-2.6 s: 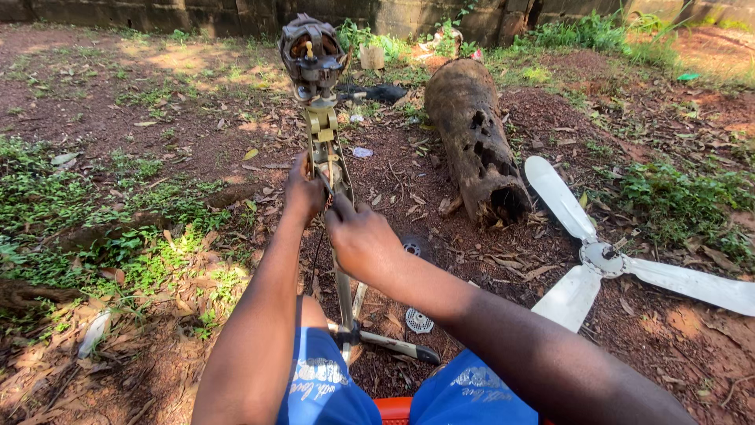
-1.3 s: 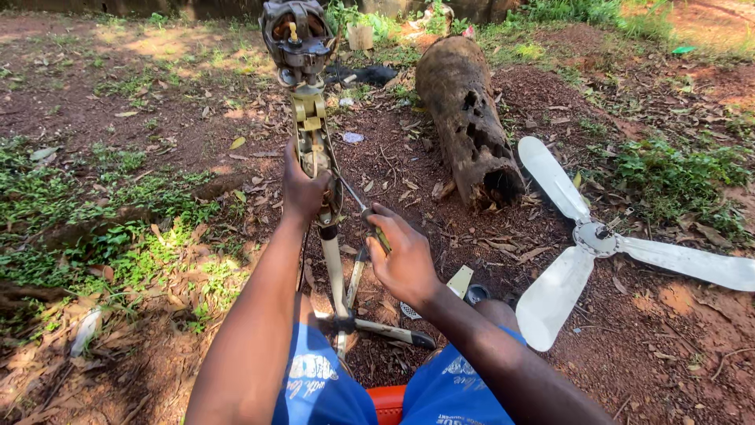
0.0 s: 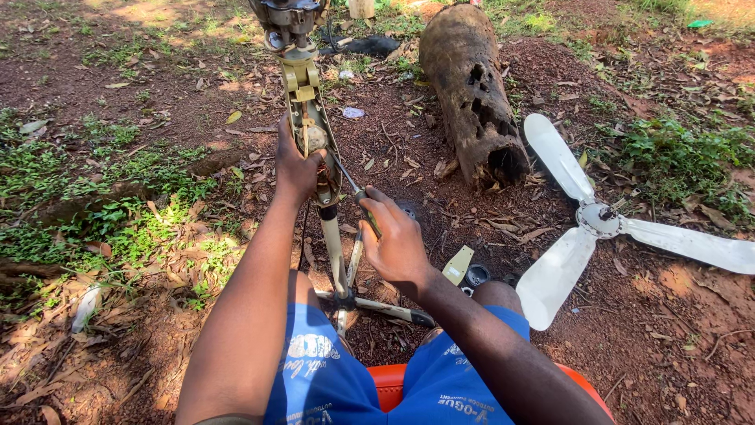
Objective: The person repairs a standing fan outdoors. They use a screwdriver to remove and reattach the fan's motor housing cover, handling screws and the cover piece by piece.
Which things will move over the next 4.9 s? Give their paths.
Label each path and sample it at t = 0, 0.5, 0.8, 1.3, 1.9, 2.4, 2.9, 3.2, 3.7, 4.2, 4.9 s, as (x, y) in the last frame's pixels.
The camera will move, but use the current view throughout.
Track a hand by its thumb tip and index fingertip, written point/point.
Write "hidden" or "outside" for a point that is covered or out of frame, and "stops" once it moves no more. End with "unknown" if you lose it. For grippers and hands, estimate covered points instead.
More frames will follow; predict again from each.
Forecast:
black and yellow screwdriver: (361, 197) (360, 192) (363, 196) (368, 200) (369, 192) (368, 193) (359, 192) (359, 198) (367, 199) (449, 217) (517, 203)
standing fan with exposed motor: (316, 148) (317, 146) (319, 145) (326, 150) (323, 154) (321, 156) (327, 153) (323, 155) (327, 158) (326, 169) (242, 361)
left hand: (322, 155)/(295, 112) (322, 155)/(294, 115) (332, 155)/(296, 113) (338, 162)/(307, 124) (335, 160)/(306, 118) (334, 164)/(311, 127) (336, 163)/(320, 139) (333, 165)/(318, 141) (334, 174)/(322, 152) (329, 173)/(300, 160) (419, 270)/(408, 260)
right hand: (364, 227)/(365, 203) (368, 214)/(368, 195) (360, 236)/(370, 197) (377, 225)/(379, 202) (380, 210)/(390, 188) (382, 204)/(381, 201) (368, 225)/(368, 202) (364, 217)/(368, 199) (371, 214)/(380, 194) (424, 234)/(425, 220) (504, 199)/(493, 206)

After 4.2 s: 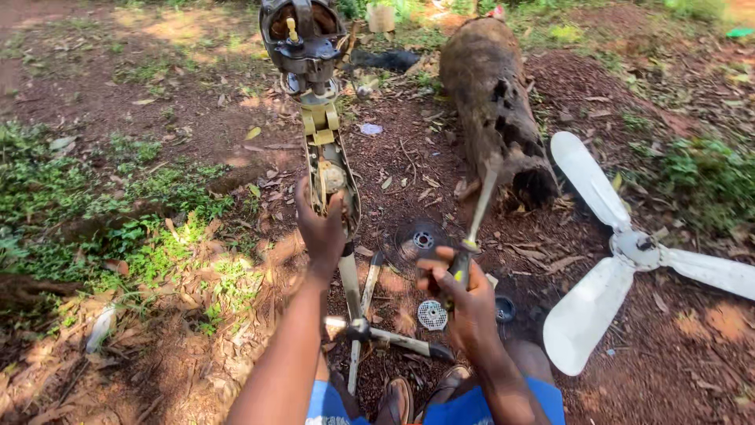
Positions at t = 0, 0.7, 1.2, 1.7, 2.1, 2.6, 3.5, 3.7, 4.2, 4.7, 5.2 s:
black and yellow screwdriver: (467, 247) (545, 227) (566, 242) (533, 258) (527, 273) (512, 303) (505, 300) (499, 301) (508, 311) (499, 297) (488, 262)
standing fan with exposed motor: (333, 185) (250, 364) stops
left hand: (336, 190)/(305, 174) (432, 297)/(420, 282) (389, 283)/(406, 285) (387, 282)/(410, 282) (414, 261)/(431, 266) (448, 283)/(452, 289) (450, 307)/(456, 315) (451, 303)/(458, 311) (456, 292)/(465, 299) (454, 305)/(463, 313) (444, 359)/(434, 360)
right hand: (439, 267)/(440, 247) (529, 222)/(517, 230) (548, 235)/(548, 233) (554, 234)/(539, 245) (515, 269)/(510, 268) (502, 297)/(502, 297) (494, 297)/(494, 295) (491, 299)/(490, 296) (496, 307)/(494, 307) (493, 298)/(494, 297) (475, 268)/(477, 269)

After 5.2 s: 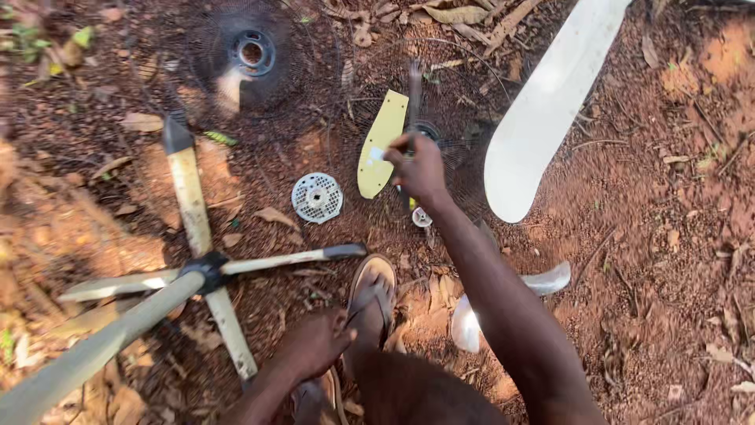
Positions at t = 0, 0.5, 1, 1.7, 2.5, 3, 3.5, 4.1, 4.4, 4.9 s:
black and yellow screwdriver: (412, 132) (176, 111) (288, 204) outside hidden hidden outside outside outside hidden
left hand: (353, 338)/(341, 326) outside outside outside outside outside unknown
right hand: (388, 151)/(393, 151) (146, 118)/(139, 129) (268, 245)/(260, 241) outside (352, 114)/(378, 106) outside outside unknown

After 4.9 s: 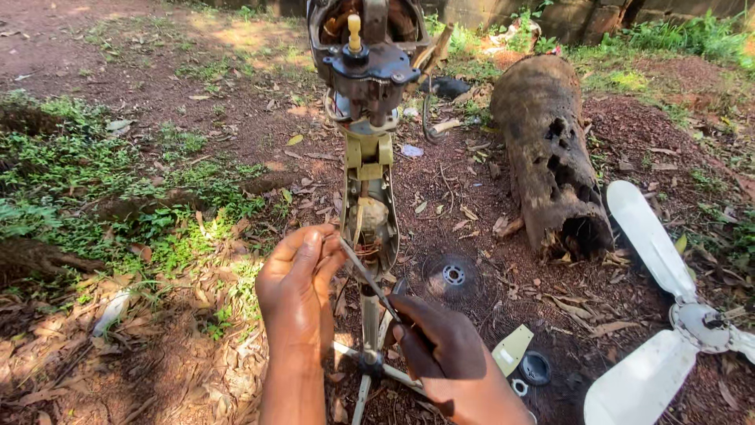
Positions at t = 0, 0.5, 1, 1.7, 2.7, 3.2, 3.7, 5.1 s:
black and yellow screwdriver: (389, 309) (389, 317) (388, 332) (369, 346) (406, 327) (409, 317) (411, 319) (394, 326)
standing fan with exposed motor: (370, 220) (370, 220) (370, 220) (370, 220) (385, 225) (386, 223) (381, 224) (373, 228)
left hand: (312, 234)/(324, 230) (320, 240)/(334, 235) (334, 243)/(350, 240) (313, 237)/(329, 232) (374, 233)/(366, 219) (374, 226)/(366, 228) (361, 195)/(339, 199) (371, 201)/(346, 160)
right hand: (403, 334)/(390, 302) (405, 340)/(390, 308) (396, 355)/(380, 327) (365, 400)/(370, 340) (393, 361)/(408, 317) (392, 351)/(410, 304) (397, 348)/(410, 310) (390, 364)/(392, 326)

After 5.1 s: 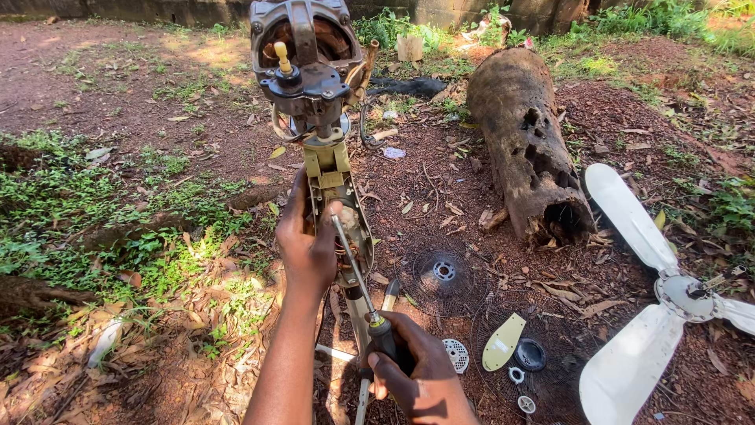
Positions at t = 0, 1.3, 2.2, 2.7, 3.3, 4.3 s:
black and yellow screwdriver: (375, 319) (355, 314) (354, 315) (352, 314) (357, 296) (335, 308)
left hand: (336, 200)/(310, 164) (323, 205)/(298, 177) (326, 206)/(301, 176) (328, 204)/(300, 178) (332, 212)/(311, 191) (334, 238)/(352, 239)
right hand: (372, 355)/(374, 320) (348, 349)/(343, 328) (353, 351)/(333, 326) (350, 348)/(330, 323) (381, 314)/(330, 307) (336, 390)/(365, 337)

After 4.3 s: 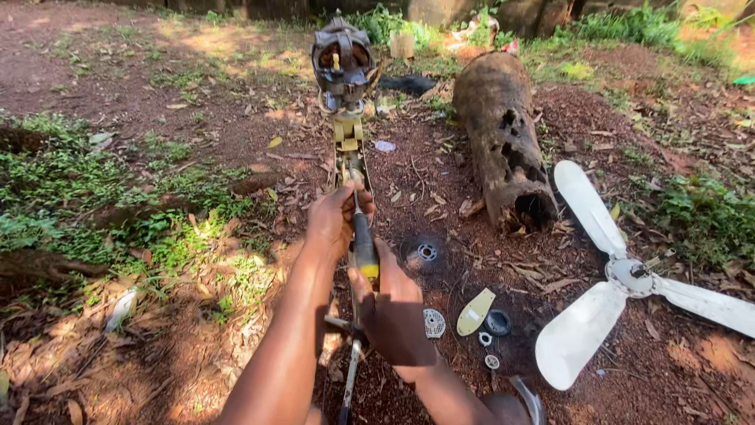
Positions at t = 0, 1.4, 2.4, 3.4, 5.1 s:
black and yellow screwdriver: (360, 218) (359, 196) (370, 193) (368, 183) (344, 227)
standing fan with exposed motor: (353, 183) (352, 176) (360, 171) (357, 170) (344, 203)
left hand: (351, 185)/(363, 187) (349, 193)/(357, 179) (360, 202)/(365, 186) (357, 197)/(365, 189) (286, 384)/(291, 374)
right hand: (361, 269)/(378, 240) (353, 231)/(376, 219) (373, 229)/(390, 216) (369, 210)/(379, 195) (349, 276)/(337, 235)

